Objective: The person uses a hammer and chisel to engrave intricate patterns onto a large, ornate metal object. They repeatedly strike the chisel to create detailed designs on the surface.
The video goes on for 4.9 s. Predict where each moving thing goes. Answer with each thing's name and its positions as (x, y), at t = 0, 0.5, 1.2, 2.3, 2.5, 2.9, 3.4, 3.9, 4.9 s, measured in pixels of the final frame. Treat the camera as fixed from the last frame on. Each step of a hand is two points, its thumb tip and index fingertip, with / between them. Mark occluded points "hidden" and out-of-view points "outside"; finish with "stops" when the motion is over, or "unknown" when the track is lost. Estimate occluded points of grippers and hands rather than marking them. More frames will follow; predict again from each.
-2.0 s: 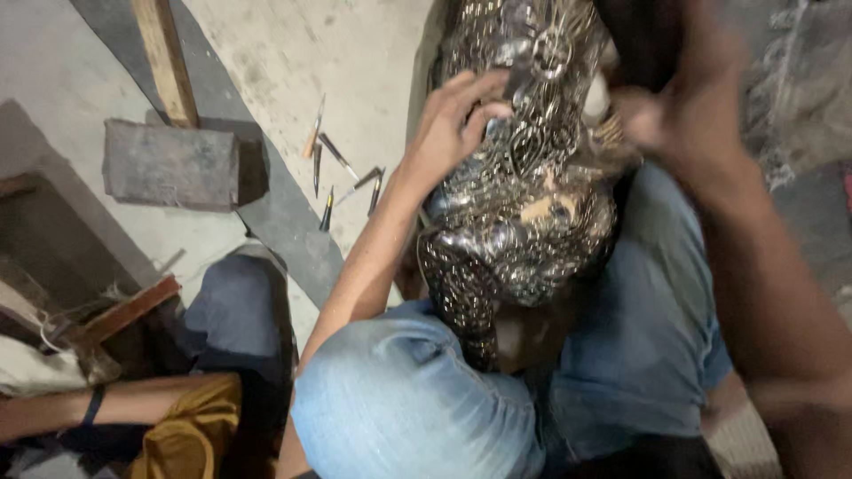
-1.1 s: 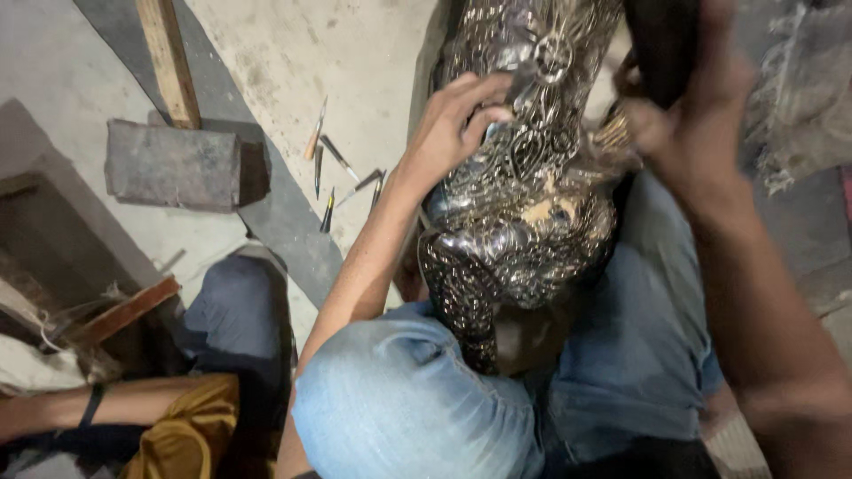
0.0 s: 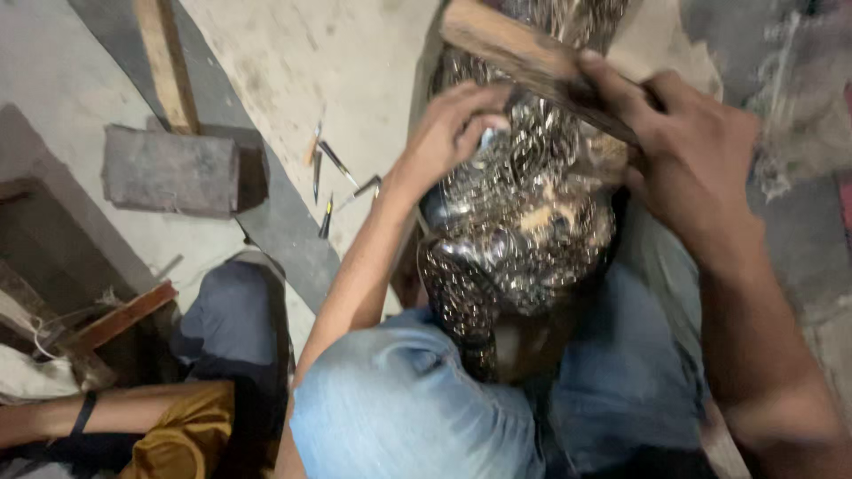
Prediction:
wooden striking stick: (543, 69) (611, 69) (608, 41) (562, 49) (563, 78) (711, 80) (597, 67) (677, 50) (602, 51)
small steel chisel: (511, 102) (515, 83) (513, 86) (513, 90) (507, 91) (513, 82) (527, 93) stops
left hand: (503, 120)/(508, 91) (507, 114)/(508, 73) (503, 116)/(507, 81) (499, 112)/(506, 83) (497, 107)/(505, 77) (511, 116)/(510, 69) (519, 121)/(525, 82) stops
right hand: (636, 122)/(617, 87) (658, 148)/(666, 63) (617, 98)/outside (632, 127)/(619, 57) (633, 153)/(628, 78) (615, 180)/(662, 142) (640, 142)/(677, 86) (643, 104)/(668, 51) (636, 122)/(658, 36)

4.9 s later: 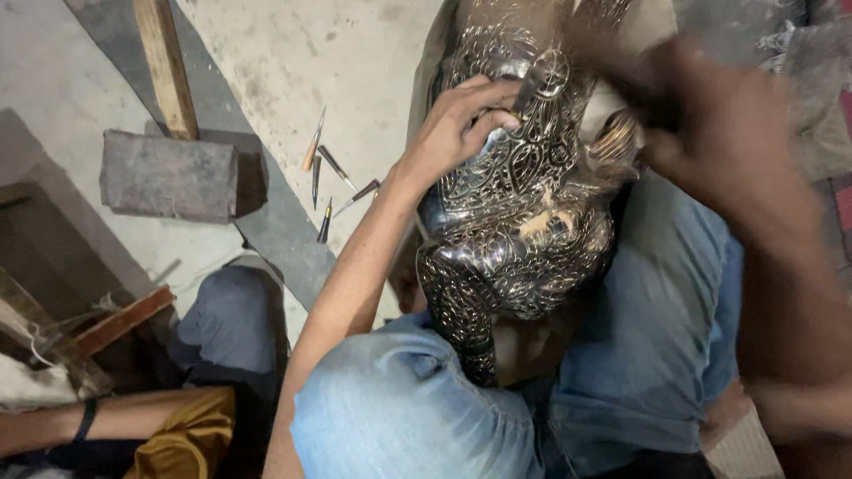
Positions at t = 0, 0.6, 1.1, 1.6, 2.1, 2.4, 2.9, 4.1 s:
wooden striking stick: (599, 60) (584, 60) (563, 65) (582, 60) (561, 66) (607, 72) (679, 86) (558, 46)
small steel chisel: (524, 96) (524, 98) (523, 99) (526, 94) (522, 97) (522, 99) (500, 68) (516, 91)
left hand: (513, 117)/(520, 88) (513, 119)/(521, 87) (513, 120)/(523, 92) (511, 116)/(524, 88) (509, 114)/(523, 87) (506, 118)/(526, 95) (502, 102)/(496, 63) (506, 113)/(517, 85)
right hand: (633, 129)/(655, 45) (650, 142)/(667, 85) (633, 121)/(659, 79) (646, 134)/(648, 65) (640, 132)/(656, 51) (649, 154)/(666, 77) (625, 176)/(665, 159) (640, 113)/(630, 28)

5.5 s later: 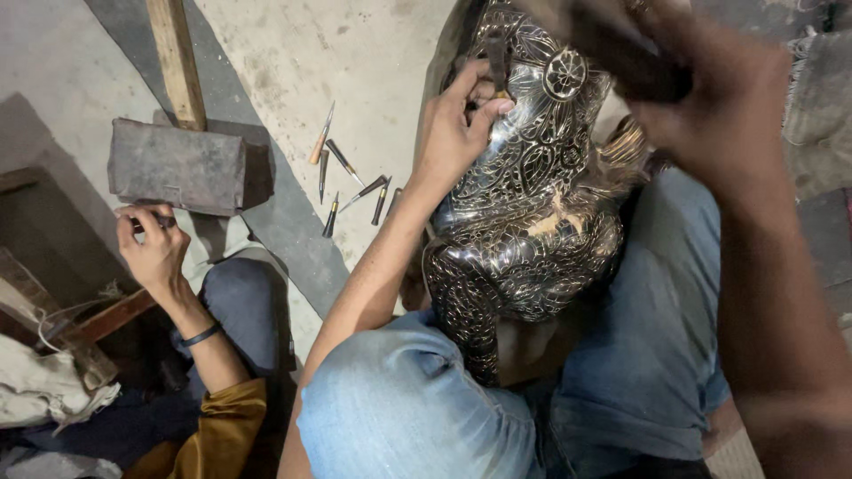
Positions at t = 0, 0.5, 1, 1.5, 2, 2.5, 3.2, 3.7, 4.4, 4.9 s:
wooden striking stick: (599, 33) (515, 8) (594, 18) outside (517, 24) (516, 10) outside (577, 14) outside (582, 91)
small steel chisel: (499, 69) (500, 69) (500, 70) (501, 72) (506, 77) (503, 72) (503, 68) (505, 66) (508, 66) (408, 97)
left hand: (508, 101)/(501, 71) (506, 101)/(492, 69) (504, 94)/(495, 64) (503, 101)/(493, 69) (508, 99)/(498, 62) (502, 97)/(496, 63) (501, 97)/(497, 62) (514, 96)/(503, 58) (511, 90)/(503, 56) (436, 115)/(426, 105)
right hand: (632, 86)/(638, 17) (613, 32)/(608, 23) (601, 24)/(598, 29) (610, 9)/outside (608, 13)/(580, 10) (601, 56)/(575, 34) (606, 54)/(576, 41) (625, 70)/(633, 1) (627, 37)/outside (550, 177)/(580, 155)

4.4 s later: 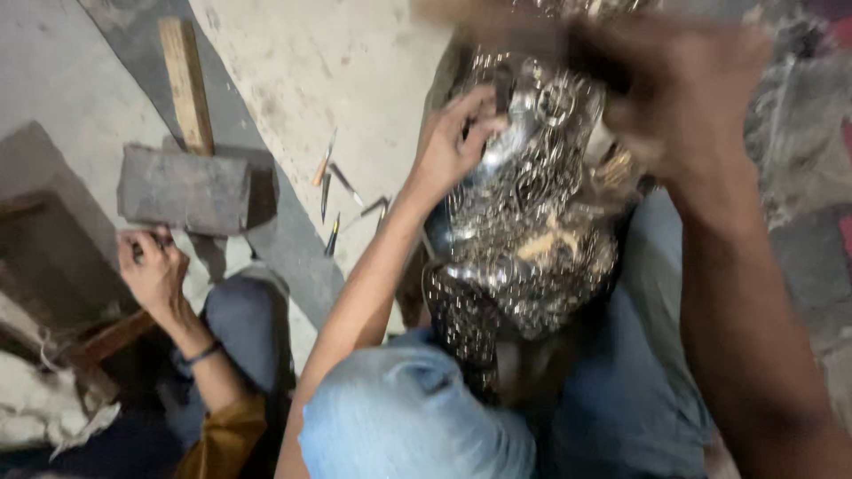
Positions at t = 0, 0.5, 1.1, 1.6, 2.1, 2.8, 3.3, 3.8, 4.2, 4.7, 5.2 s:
wooden striking stick: (532, 33) (574, 115) (560, 156) (546, 134) (555, 138) (752, 185) (719, 134) (679, 141) (658, 123) (616, 140) (749, 98)
small steel chisel: (502, 93) (407, 122) (338, 222) (343, 201) (394, 133) (563, 137) (574, 151) (560, 155) (548, 162) (548, 168) (555, 158)
left hand: (506, 116)/(497, 84) (434, 139)/(425, 129) (361, 228)/(351, 218) (374, 207)/(358, 190) (408, 165)/(398, 141) (551, 162)/(566, 117) (546, 165)/(568, 132) (535, 169)/(561, 137) (509, 169)/(545, 152) (500, 172)/(529, 170) (522, 168)/(546, 151)
right hand: (611, 67)/(561, 20) (545, 197)/(574, 175) (535, 217)/(573, 197) (526, 202)/(558, 181) (531, 205)/(564, 187) (653, 213)/(679, 209) (688, 203)/(733, 183) (683, 203)/(694, 151) (666, 183)/(675, 129) (688, 171)/(678, 112) (682, 137)/(769, 59)

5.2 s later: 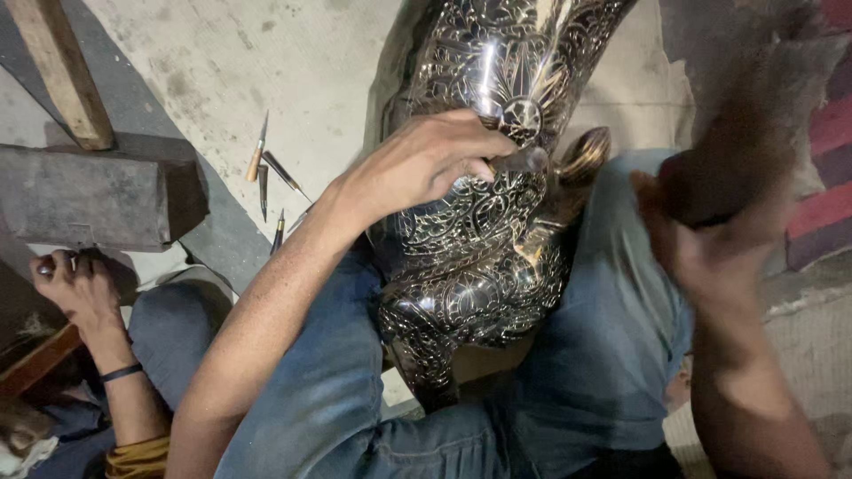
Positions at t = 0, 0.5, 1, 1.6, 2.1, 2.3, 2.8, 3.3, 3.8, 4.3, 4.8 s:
wooden striking stick: (732, 140) (740, 116) (574, 149) (704, 100) (638, 135) (621, 104) (548, 144) (546, 149) (751, 114) (653, 133) (580, 103)
small steel chisel: (519, 162) (523, 159) (515, 161) (524, 152) (516, 156) (508, 152) (512, 149) (517, 146) stops
left hand: (483, 172)/(509, 154) (480, 168)/(510, 147) (482, 158)/(516, 145) (482, 156)/(517, 137) (488, 168)/(509, 143) (474, 156)/(503, 141) (471, 156)/(501, 151) (451, 146)/(483, 151) (488, 161)/(506, 134) (494, 153)/(514, 127) (479, 143)/(506, 130)
right hand: (655, 169)/(762, 99) (644, 184)/(725, 106) (652, 211)/(647, 168) (647, 181)/(710, 117) (630, 190)/(646, 141) (632, 184)/(686, 109) (640, 199)/(621, 131) (646, 190)/(618, 131) (651, 171)/(717, 94) (638, 189)/(651, 136) (671, 192)/(655, 115)

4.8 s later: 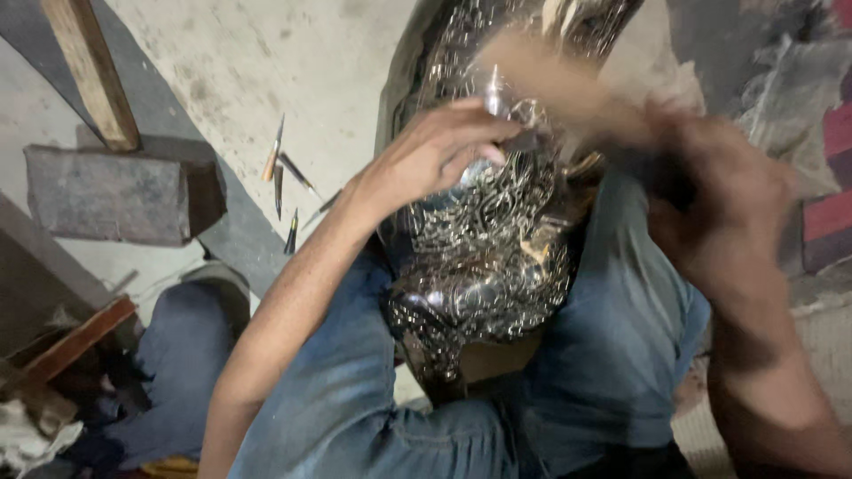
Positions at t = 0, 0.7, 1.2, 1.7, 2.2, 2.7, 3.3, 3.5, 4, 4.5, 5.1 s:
wooden striking stick: (586, 104) (604, 114) (578, 129) (648, 112) (582, 135) (690, 105) (690, 100) (704, 97) (638, 121) (615, 120) (751, 107)
small steel chisel: (524, 140) (527, 142) (517, 147) (531, 130) (521, 143) (533, 139) (534, 140) (536, 138) (536, 140) (532, 137) (543, 132)
left hand: (487, 143)/(514, 131) (487, 146)/(519, 131) (491, 151)/(511, 145) (506, 153)/(525, 123) (501, 155)/(523, 131) (501, 154)/(530, 129) (498, 145)/(529, 129) (496, 139)/(531, 124) (493, 143)/(530, 126) (487, 141)/(529, 123) (505, 145)/(532, 118)
right hand: (676, 190)/(658, 115) (680, 175)/(667, 130) (663, 169)/(646, 137) (661, 192)/(707, 114) (655, 188)/(634, 148) (647, 182)/(727, 124) (663, 172)/(707, 101) (672, 182)/(714, 106) (663, 175)/(662, 134) (662, 178)/(669, 118) (651, 162)/(708, 109)

